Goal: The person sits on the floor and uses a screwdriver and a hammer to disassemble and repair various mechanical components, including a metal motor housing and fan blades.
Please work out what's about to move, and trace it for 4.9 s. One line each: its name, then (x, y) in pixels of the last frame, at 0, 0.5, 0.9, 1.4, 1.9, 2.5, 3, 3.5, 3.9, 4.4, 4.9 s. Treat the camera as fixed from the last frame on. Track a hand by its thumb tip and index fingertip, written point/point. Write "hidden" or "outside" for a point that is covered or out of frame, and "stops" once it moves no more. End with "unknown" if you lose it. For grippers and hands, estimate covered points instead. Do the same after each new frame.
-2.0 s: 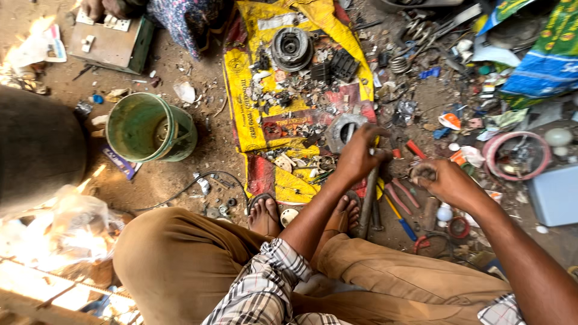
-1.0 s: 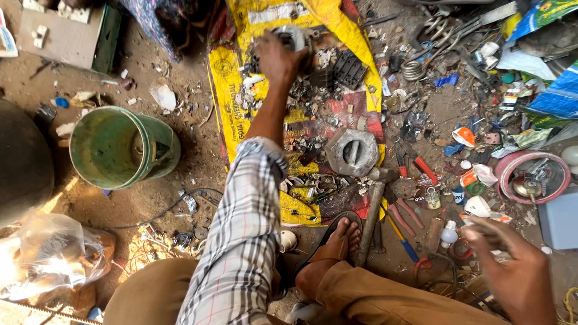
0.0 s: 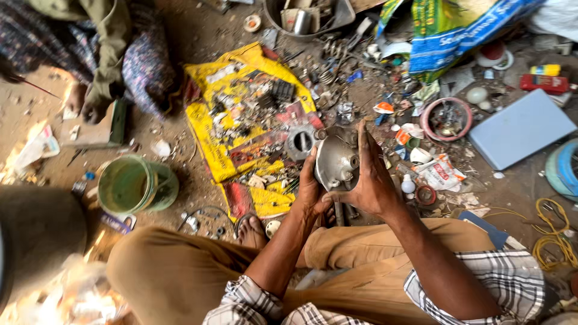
round metal housing plate: (338, 162) (314, 188) (309, 185) (310, 183) (259, 160) (261, 153) (250, 160) (260, 150) (267, 147) (266, 145) (270, 147)
left hand: (312, 150)/(336, 143) (293, 173)/(319, 163) (296, 172)/(323, 165) (303, 171)/(325, 166) (237, 164)/(257, 152) (242, 160)/(262, 148) (239, 165)/(259, 152) (260, 160)/(279, 150) (265, 160)/(283, 144) (268, 162)/(284, 141) (271, 160)/(288, 142)
right hand: (325, 201)/(367, 124) (310, 223)/(343, 151) (310, 223)/(341, 151) (320, 220)/(343, 151) (350, 183)/(353, 172) (292, 193)/(289, 186) (318, 170)/(320, 170) (325, 186)/(317, 172) (329, 187)/(318, 179) (331, 189)/(323, 187) (325, 192)/(323, 184)

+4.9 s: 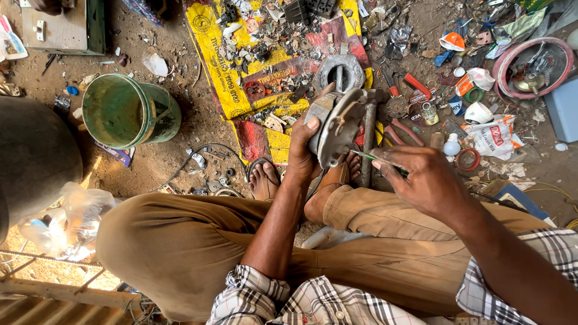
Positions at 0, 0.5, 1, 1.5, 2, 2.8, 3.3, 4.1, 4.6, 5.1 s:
round metal housing plate: (333, 125) (335, 125) (339, 132) (338, 131) (343, 134) (344, 134) (338, 129) (343, 137) (343, 134) (346, 149)
green-handled screwdriver: (381, 162) (378, 164) (372, 166) (370, 161) (378, 160) (371, 164) (366, 157) (404, 155) (410, 148) (424, 146)
left hand: (313, 121)/(332, 87) (317, 130)/(331, 93) (323, 138)/(334, 98) (316, 127)/(332, 96) (307, 127)/(334, 116) (310, 129)/(333, 112) (299, 126)/(327, 113) (301, 128)/(333, 120) (301, 126)/(335, 117) (304, 131)/(338, 128)
right hand: (377, 165)/(374, 152) (375, 166)/(368, 161) (371, 170)/(365, 169) (391, 178)/(376, 158) (390, 173)/(384, 157) (385, 181)/(381, 164) (379, 178)/(373, 155) (396, 157)/(399, 142) (400, 148)/(402, 132) (400, 145)/(406, 138)

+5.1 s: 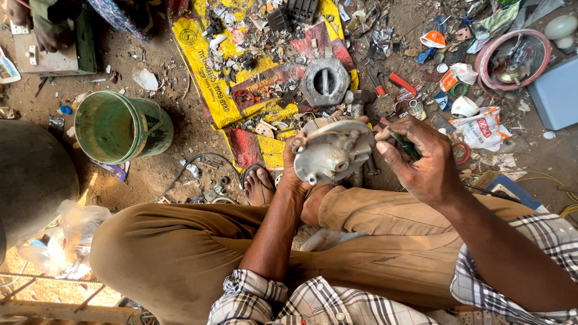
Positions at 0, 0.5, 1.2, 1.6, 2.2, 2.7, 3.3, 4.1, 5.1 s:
round metal housing plate: (333, 152) (341, 149) (348, 140) (356, 136) (351, 137) (354, 132) (371, 122) (327, 122) (283, 51)
left hand: (292, 137)/(325, 132) (323, 144)/(348, 123) (369, 187)/(290, 121) (311, 124)/(334, 122) (303, 123)/(326, 117) (302, 127)/(332, 134) (310, 132)/(342, 119) (323, 138)/(311, 121) (284, 74)/(290, 44)
right hand: (381, 145)/(386, 138) (380, 142)/(379, 133) (374, 152)/(372, 119) (378, 156)/(381, 114) (369, 162)/(379, 111) (379, 147)/(381, 104) (407, 131)/(386, 111) (357, 133)/(355, 128) (309, 152)/(299, 140)

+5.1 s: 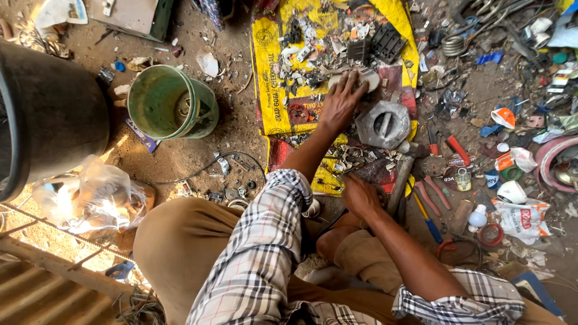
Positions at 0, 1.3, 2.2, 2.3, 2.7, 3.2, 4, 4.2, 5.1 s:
small metal scrap piece: hidden hidden hidden hidden hidden (350, 30) (537, 211) (547, 228) hidden
left hand: (347, 105)/(365, 80) (307, 44)/(305, 37) (292, 26)/(297, 29) (295, 29)/(297, 31) (294, 42)/(296, 37) (354, 27)/(353, 33) (531, 212)/(536, 199) (530, 221)/(539, 210) (452, 238)/(465, 230)
right hand: (349, 191)/(342, 176) (343, 182)/(341, 172) (343, 182)/(341, 172) (343, 182)/(341, 171) (342, 183)/(340, 172) (351, 155)/(349, 146) (553, 221)/(556, 206) (552, 246)/(570, 234) (506, 310)/(523, 300)

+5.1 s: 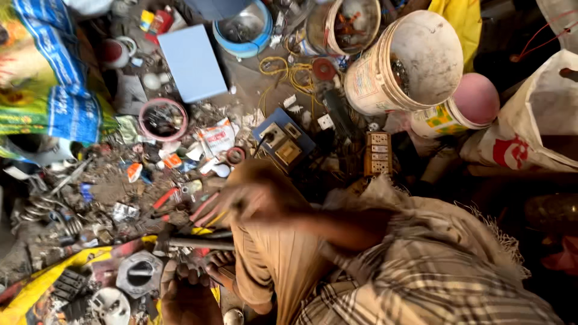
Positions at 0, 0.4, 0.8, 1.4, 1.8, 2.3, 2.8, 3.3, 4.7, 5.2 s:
left hand: (169, 287)/(172, 267) outside/(193, 317) outside/(150, 318) outside outside outside outside outside outside outside
right hand: (239, 222)/(232, 207) (311, 144)/(311, 133) (202, 202)/(188, 193) outside outside (202, 257)/(195, 252) (69, 258)/(74, 249) (176, 268)/(169, 259) (193, 275)/(190, 264) (176, 286)/(170, 271)

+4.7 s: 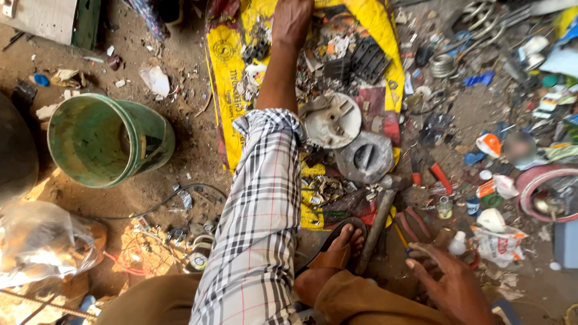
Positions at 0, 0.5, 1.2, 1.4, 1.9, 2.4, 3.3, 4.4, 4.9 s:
small metal scrap piece: hidden (287, 41) outside outside hidden hidden hidden hidden hidden
left hand: (302, 13)/(305, 6) (299, 26)/(302, 17) outside outside (503, 257)/(499, 245) (459, 219)/(453, 209) (424, 197)/(425, 190) (407, 192)/(402, 175) (295, 110)/(288, 101)
right hand: (413, 263)/(416, 243) (415, 261)/(424, 240) outside outside (534, 302)/(537, 298) (537, 259)/(544, 253) (451, 207)/(448, 195) (458, 160)/(462, 151) (526, 167)/(528, 161)

